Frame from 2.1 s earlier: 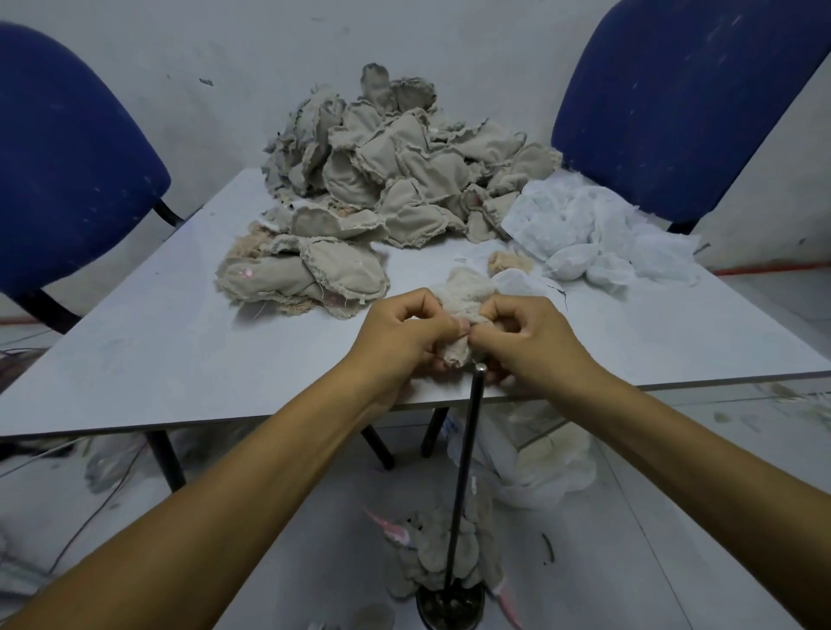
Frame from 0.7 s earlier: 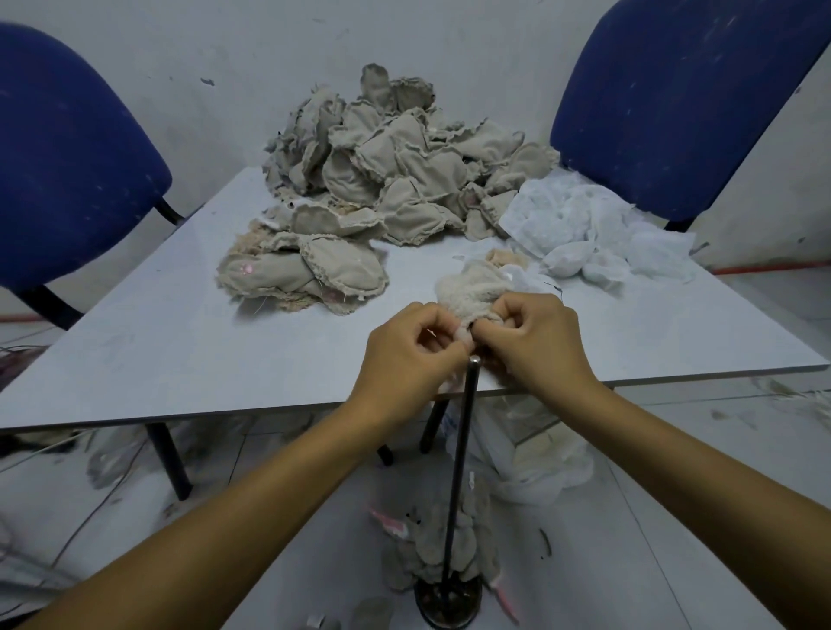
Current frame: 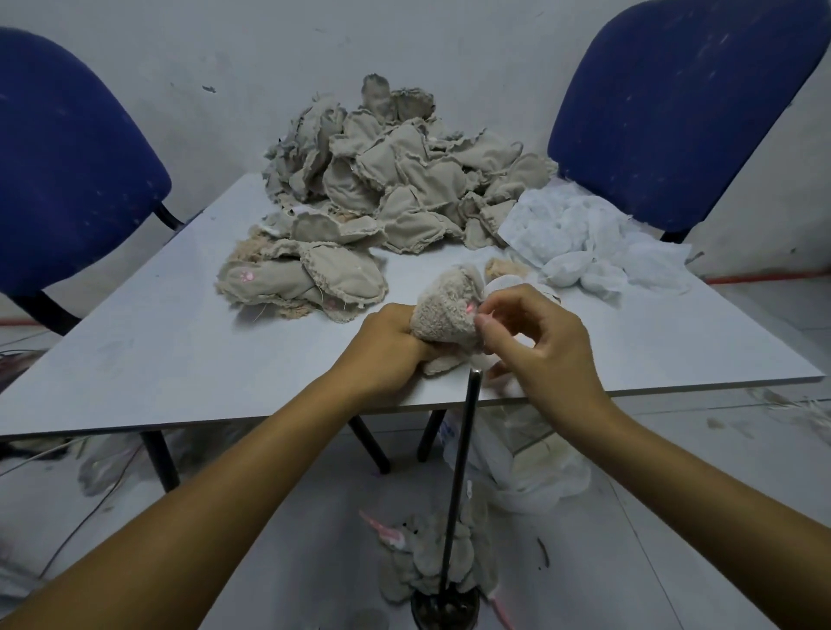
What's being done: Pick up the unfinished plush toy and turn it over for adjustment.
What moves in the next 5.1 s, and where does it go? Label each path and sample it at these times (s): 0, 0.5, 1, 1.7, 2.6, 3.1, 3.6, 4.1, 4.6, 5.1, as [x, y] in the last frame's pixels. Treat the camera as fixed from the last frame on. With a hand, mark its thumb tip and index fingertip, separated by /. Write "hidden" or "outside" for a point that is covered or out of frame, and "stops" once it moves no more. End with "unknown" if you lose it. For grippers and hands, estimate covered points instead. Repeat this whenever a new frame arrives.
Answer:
grey plush elephant with pink hat: [451, 312] [457, 322] [452, 332] [439, 334] [460, 295] [472, 321] [473, 390] [456, 405] [470, 422] [473, 418]
left hand: [446, 348]/[461, 339] [417, 344]/[418, 343] [372, 342]/[398, 313] [428, 308]/[422, 292] [453, 306]/[437, 259] [457, 357]/[432, 348] [462, 410]/[471, 361] [414, 456]/[422, 395] [464, 444]/[439, 424] [483, 454]/[472, 403]
right hand: [479, 317]/[480, 315] [483, 326]/[473, 318] [514, 306]/[516, 309] [481, 301]/[480, 249] [471, 308]/[477, 304] [507, 341]/[506, 346] [492, 426]/[508, 384] [484, 419]/[481, 374] [465, 449]/[476, 427] [469, 444]/[496, 442]

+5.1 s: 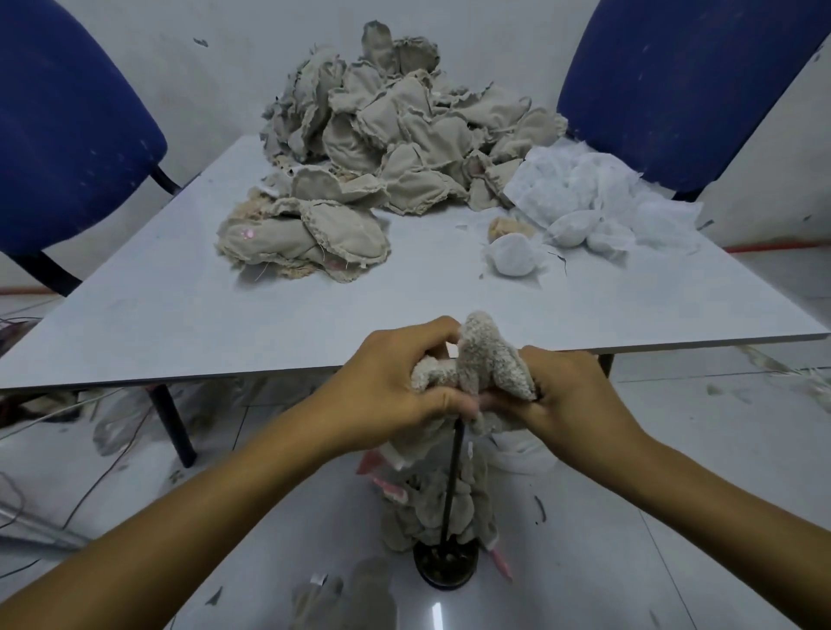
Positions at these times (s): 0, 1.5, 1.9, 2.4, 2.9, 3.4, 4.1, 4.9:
grey plush elephant with pink hat: [475, 370] [461, 379] [466, 369] [459, 377] [457, 374] [453, 348] [451, 375] [455, 369]
left hand: [484, 403]/[474, 356] [461, 386]/[419, 366] [475, 391]/[477, 350] [442, 406]/[441, 369] [452, 359]/[428, 352] [447, 353]/[433, 327] [464, 376]/[423, 351] [465, 347]/[452, 332]
right hand: [470, 396]/[497, 393] [462, 386]/[505, 391] [467, 374]/[464, 338] [469, 375]/[476, 339] [472, 420]/[467, 381] [468, 359]/[484, 284] [484, 349]/[477, 321] [496, 346]/[483, 331]

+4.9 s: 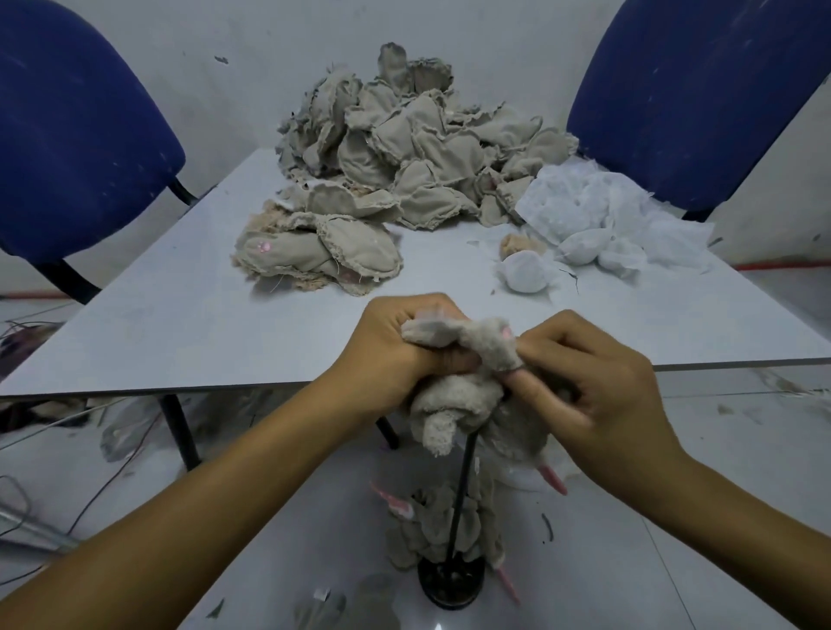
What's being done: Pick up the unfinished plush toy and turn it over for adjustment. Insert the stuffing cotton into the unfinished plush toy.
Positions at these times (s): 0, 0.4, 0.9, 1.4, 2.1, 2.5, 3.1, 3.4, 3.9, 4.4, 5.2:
grey plush elephant with pink hat: [470, 387] [470, 405] [476, 396] [466, 296] [420, 353] [454, 338] [487, 326] [490, 325] [484, 323] [460, 344] [461, 339]
white stuffing pouch: [525, 271] [525, 271] [525, 271] [519, 278] [514, 283] [533, 286] [578, 240] [571, 241] [540, 214] [505, 260] [489, 292]
left hand: [479, 365]/[468, 350] [498, 372]/[491, 353] [482, 377]/[456, 366] [434, 242]/[421, 231] [404, 323]/[447, 301] [446, 324]/[433, 308] [467, 288]/[473, 279] [463, 280]/[467, 272] [474, 293]/[467, 282] [472, 282]/[479, 291] [457, 288]/[467, 274]
right hand: [511, 364]/[498, 349] [504, 389]/[497, 391] [509, 373]/[498, 371] [506, 223]/[498, 178] [511, 292]/[517, 252] [523, 298]/[518, 282] [579, 227]/[575, 228] [559, 220]/[558, 224] [503, 212]/[531, 186] [484, 264]/[500, 238] [473, 291]/[482, 291]

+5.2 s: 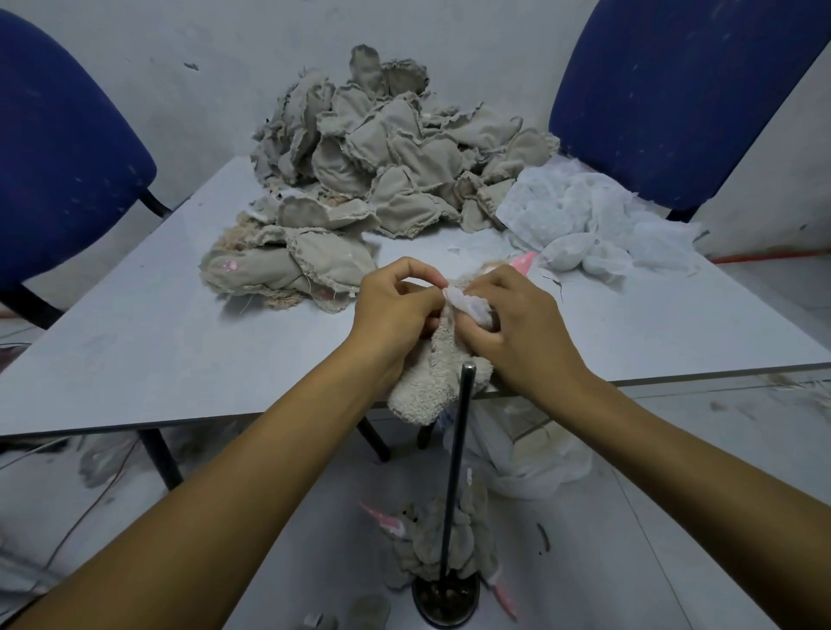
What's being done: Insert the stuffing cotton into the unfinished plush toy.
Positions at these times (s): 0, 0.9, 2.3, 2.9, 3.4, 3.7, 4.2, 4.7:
grey plush elephant with pink hat: [441, 357] [448, 349] [444, 349] [448, 352] [449, 351] [468, 337] [467, 344] [469, 356]
white stuffing pouch: [470, 305] [478, 308] [467, 314] [479, 315] [479, 317] [479, 319] [460, 326] [461, 346]
left hand: [436, 303]/[444, 289] [445, 305]/[454, 292] [440, 297]/[448, 286] [446, 301]/[457, 288] [446, 300]/[457, 289] [473, 285]/[462, 275] [453, 306]/[460, 253] [465, 326]/[489, 262]
right hand: [452, 306]/[461, 305] [468, 309]/[462, 294] [456, 321]/[444, 295] [460, 314]/[456, 300] [460, 306]/[451, 303] [517, 277]/[502, 259] [478, 316]/[463, 270] [489, 304]/[471, 278]

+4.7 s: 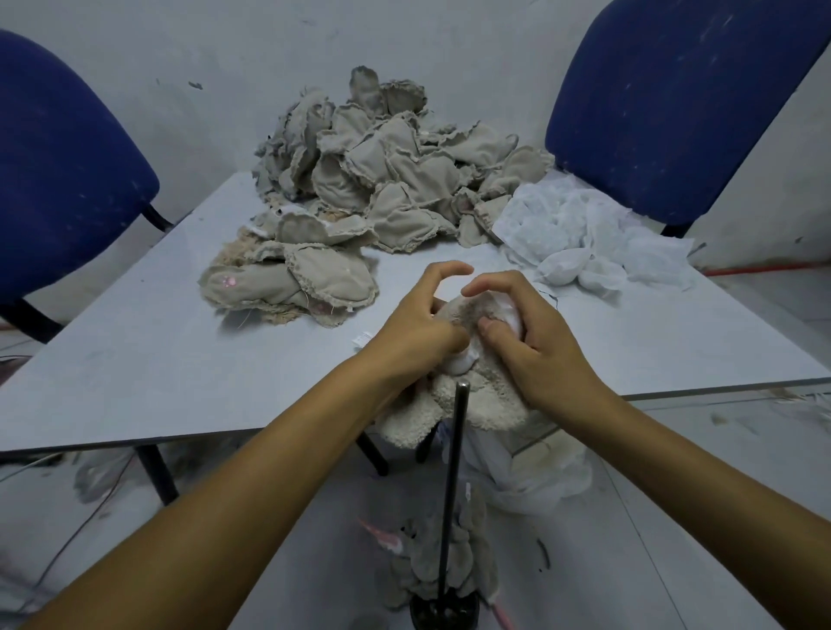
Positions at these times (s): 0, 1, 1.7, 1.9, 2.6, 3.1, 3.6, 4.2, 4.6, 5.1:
grey plush elephant with pink hat: [465, 370] [463, 365] [467, 369] [471, 364] [477, 367] [471, 359] [453, 318] [441, 288] [461, 270] [464, 246]
left hand: [461, 340]/[484, 276] [448, 331]/[474, 292] [453, 309]/[471, 287] [463, 341]/[500, 294] [496, 366]/[496, 259] [462, 320]/[456, 253] [457, 296]/[432, 253] [441, 273]/[422, 231] [407, 244]/[404, 212] [393, 214]/[377, 190]
right hand: [485, 318]/[466, 293] [476, 324]/[462, 296] [473, 325]/[460, 309] [494, 318]/[479, 295] [486, 320]/[479, 304] [484, 311]/[477, 293] [470, 304]/[456, 205] [495, 251]/[482, 216] [508, 241]/[496, 197] [516, 201]/[503, 159]

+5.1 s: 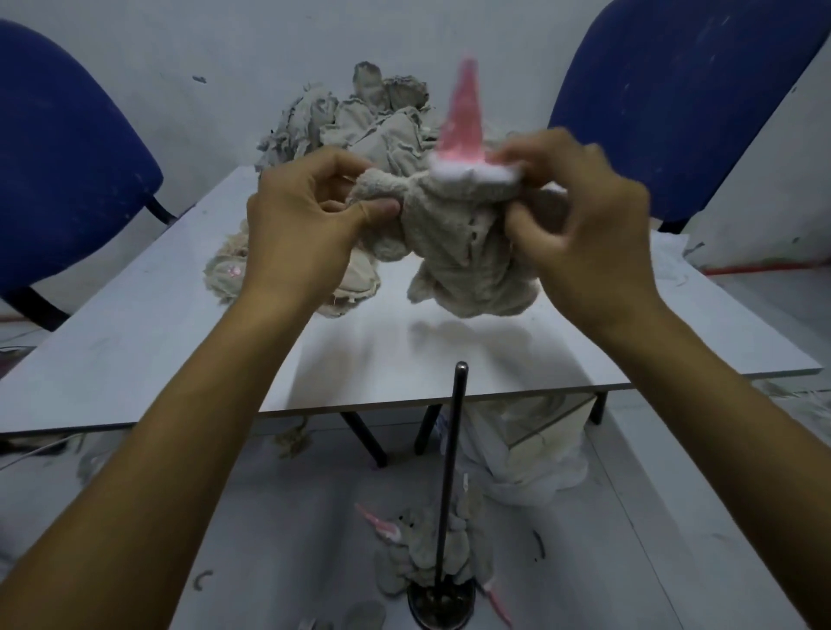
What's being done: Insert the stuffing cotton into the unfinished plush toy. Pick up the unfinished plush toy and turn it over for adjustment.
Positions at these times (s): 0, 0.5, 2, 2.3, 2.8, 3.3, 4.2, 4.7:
grey plush elephant with pink hat: [464, 234] [454, 264] [408, 566] stops
small tan fabric piece: hidden hidden [424, 310] [421, 318] [435, 300] [482, 306] [473, 308] [468, 365]
left hand: [395, 205]/[380, 181] [385, 191]/[382, 193] [425, 307]/[425, 300] [423, 292]/[416, 312] [442, 273]/[434, 302] [463, 327]/[475, 320] [459, 307]/[447, 321] [456, 365]/[440, 378]
right hand: [514, 193]/[502, 152] [535, 189]/[503, 136] [438, 297]/[424, 289] [433, 336]/[427, 316] [446, 304]/[437, 304] [474, 289]/[476, 287] [478, 314]/[492, 316] [478, 379]/[476, 368]

